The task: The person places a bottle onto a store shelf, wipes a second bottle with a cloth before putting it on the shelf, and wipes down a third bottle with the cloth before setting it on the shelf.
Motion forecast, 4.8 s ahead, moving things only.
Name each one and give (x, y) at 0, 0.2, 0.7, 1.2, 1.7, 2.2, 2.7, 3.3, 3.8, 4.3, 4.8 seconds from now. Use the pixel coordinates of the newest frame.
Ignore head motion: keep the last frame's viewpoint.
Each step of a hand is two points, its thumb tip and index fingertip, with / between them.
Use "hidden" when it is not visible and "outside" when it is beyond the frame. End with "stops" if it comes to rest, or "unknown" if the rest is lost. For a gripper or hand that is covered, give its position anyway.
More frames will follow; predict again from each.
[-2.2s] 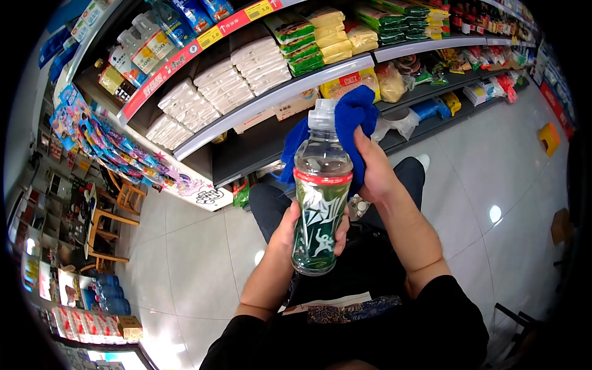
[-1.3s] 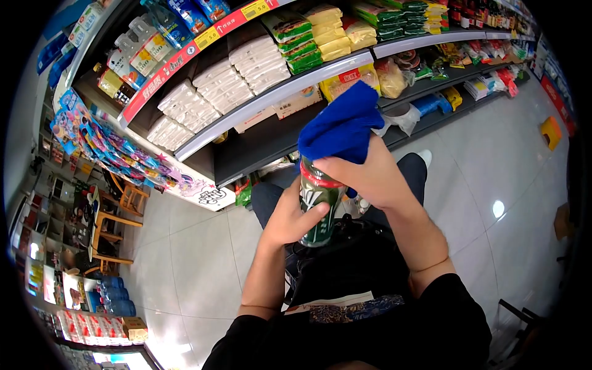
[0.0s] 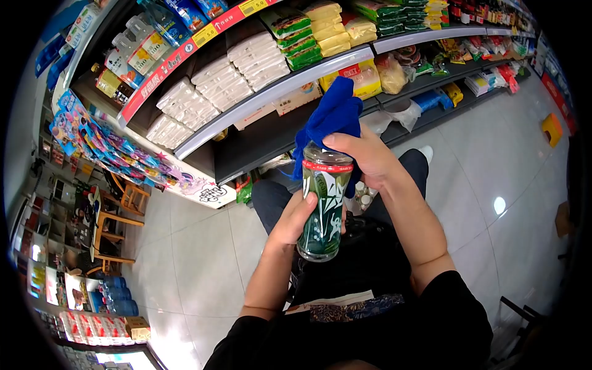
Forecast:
green-labelled clear drink bottle: (325, 188) (322, 182) (321, 180) (312, 179) (319, 169) (334, 171) (333, 174) (331, 155) (340, 143) (340, 139) (331, 136)
blue cloth: (333, 116) (330, 113) (329, 115) (325, 124) (323, 114) (296, 123) (288, 129) (335, 92) (359, 82) (362, 81) (361, 97)
left hand: (310, 193)/(338, 194) (324, 190)/(325, 177) (330, 190)/(318, 169) (331, 185)/(300, 171) (333, 190)/(307, 167) (369, 209)/(364, 177) (372, 203)/(365, 181) (345, 187)/(324, 171) (314, 184)/(347, 169) (344, 189)/(325, 161) (343, 184)/(306, 155)
right hand: (326, 139)/(314, 129) (316, 141)/(310, 130) (318, 139)/(314, 132) (305, 154)/(309, 135) (316, 132)/(308, 127) (296, 128)/(291, 144) (286, 134)/(282, 151) (331, 103)/(320, 104) (362, 79)/(331, 89) (352, 95)/(343, 86) (343, 106)/(337, 102)

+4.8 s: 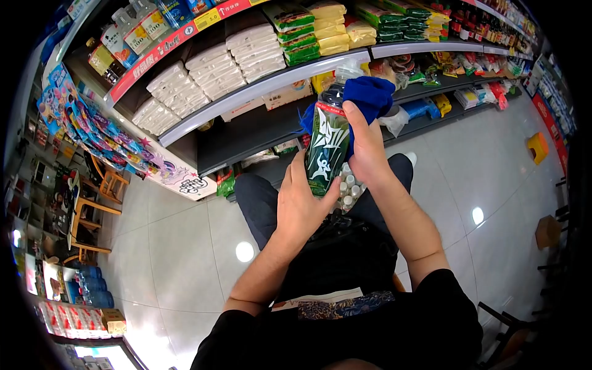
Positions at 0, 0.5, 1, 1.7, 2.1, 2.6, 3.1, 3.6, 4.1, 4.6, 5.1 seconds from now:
green-labelled clear drink bottle: (331, 132) (333, 133) (336, 138) (340, 141) (334, 139) (327, 134) (321, 154) (308, 128) (339, 147) (333, 143) (321, 124)
blue cloth: (365, 97) (365, 101) (372, 108) (384, 99) (378, 110) (367, 128) (341, 109) (330, 115) (379, 111) (360, 93) (327, 130)
left hand: (338, 180)/(303, 149) (337, 191)/(310, 152) (345, 202)/(314, 153) (343, 202)/(311, 156) (344, 202)/(307, 156) (335, 192)/(304, 152) (326, 190)/(298, 154) (320, 185)/(286, 151) (313, 206)/(313, 168) (324, 199)/(304, 161) (321, 184)/(298, 151)
right hand: (347, 103)/(340, 99) (364, 100)/(327, 104) (391, 92)/(343, 85) (381, 104)/(354, 91) (354, 123)/(344, 108) (343, 147)/(330, 128) (343, 104)/(340, 102) (326, 116)/(320, 108) (379, 81)/(338, 82) (356, 93)/(347, 87) (315, 134)/(312, 127)

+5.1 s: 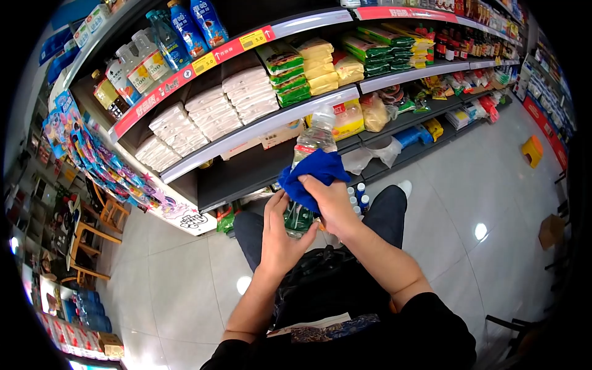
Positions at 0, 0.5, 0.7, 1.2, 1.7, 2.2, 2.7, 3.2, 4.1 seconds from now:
green-labelled clear drink bottle: (308, 168) (290, 203) (282, 202) (275, 192) (271, 194) (279, 203) (282, 190) (280, 189) (288, 204)
blue cloth: (314, 173) (307, 207) (299, 206) (291, 189) (294, 210) (309, 205) (294, 184) (298, 189) (307, 185)
left hand: (310, 223)/(288, 194) (288, 160)/(294, 150) (280, 156)/(279, 152) (277, 160)/(269, 157) (262, 156)/(254, 150) (261, 151)/(263, 146) (277, 156)/(271, 152) (293, 170)/(282, 152) (289, 159)/(288, 138)
right hand: (302, 178)/(301, 171) (297, 222)/(285, 192) (289, 220)/(279, 194) (273, 216)/(282, 163) (288, 230)/(276, 196) (299, 213)/(286, 202) (277, 208)/(274, 163) (284, 213)/(274, 167) (301, 192)/(276, 167)

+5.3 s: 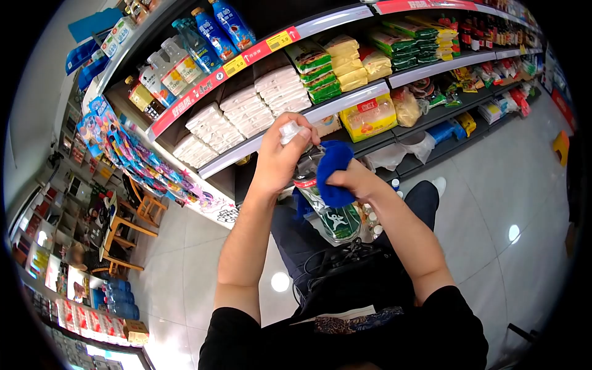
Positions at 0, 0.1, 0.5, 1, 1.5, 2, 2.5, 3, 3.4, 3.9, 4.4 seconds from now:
green-labelled clear drink bottle: (316, 189) (316, 183) (304, 156) (290, 155) (298, 165) (293, 170) (292, 172) (296, 178) stops
blue cloth: (333, 170) (328, 171) (318, 172) (349, 165) (367, 166) (352, 179) (353, 180) (352, 178) (350, 183) (352, 185) (355, 184)
left hand: (308, 130)/(308, 127) (307, 129)/(307, 128) (284, 114)/(283, 115) (233, 125)/(243, 128) (241, 141)/(253, 144) (249, 148)/(264, 148) (250, 152)/(265, 151) (255, 157)/(270, 153) (253, 159)/(263, 157) (249, 157)/(258, 157) (248, 160)/(263, 157)
right hand: (322, 179)/(316, 168) (314, 184)/(313, 167) (307, 186)/(325, 143) (333, 178)/(334, 150) (361, 149)/(354, 153) (334, 189)/(335, 168) (337, 181)/(334, 161) (333, 183)/(337, 168) (335, 190)/(333, 168) (335, 194)/(333, 168) (346, 171)/(345, 163)

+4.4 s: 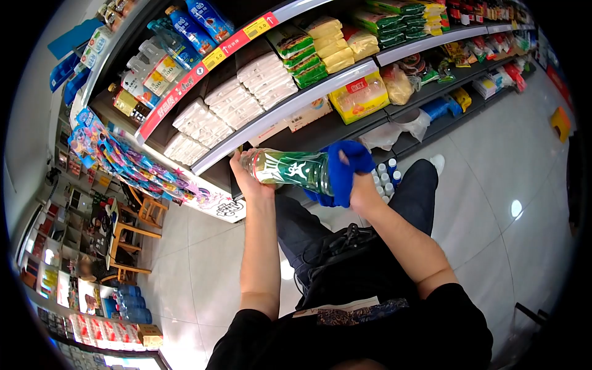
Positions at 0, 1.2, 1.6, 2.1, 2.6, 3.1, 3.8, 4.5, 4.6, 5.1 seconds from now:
green-labelled clear drink bottle: (280, 167) (336, 153) (338, 162) (314, 181) (294, 170) (295, 178) (283, 169) (294, 174) (297, 176) (300, 178)
blue cloth: (344, 169) (357, 150) (379, 133) (376, 159) (356, 166) (340, 174) (331, 170) (349, 158) (343, 149) (324, 138)
left hand: (234, 153)/(249, 149) (318, 199)/(297, 168) (320, 213)/(311, 184) (285, 223)/(262, 182) (244, 172)/(264, 156) (271, 163)/(274, 155) (249, 156)/(253, 151) (287, 167)/(285, 165) (290, 170)/(289, 168) (296, 174)/(295, 171)
right hand: (333, 156)/(332, 147) (348, 144)/(340, 140) (387, 117)/(356, 114) (372, 128)/(347, 131) (348, 147)/(338, 146) (321, 173)/(321, 170) (315, 163)/(315, 162) (352, 140)/(345, 146) (344, 132)/(339, 135) (331, 136)/(332, 139)

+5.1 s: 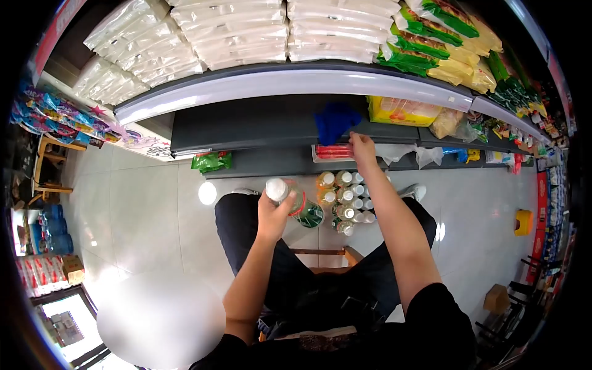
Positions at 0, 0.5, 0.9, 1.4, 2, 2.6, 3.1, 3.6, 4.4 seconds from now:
green-labelled clear drink bottle: (296, 203) (341, 204) (374, 223) (422, 296) hidden hidden hidden hidden hidden
left hand: (293, 193)/(290, 183) (329, 171)/(341, 163) (391, 258)/(387, 217) (423, 326)/(432, 287) unknown
right hand: (350, 132)/(348, 133) (346, 229)/(340, 202) (369, 251)/(365, 218) (420, 307)/(443, 265) unknown

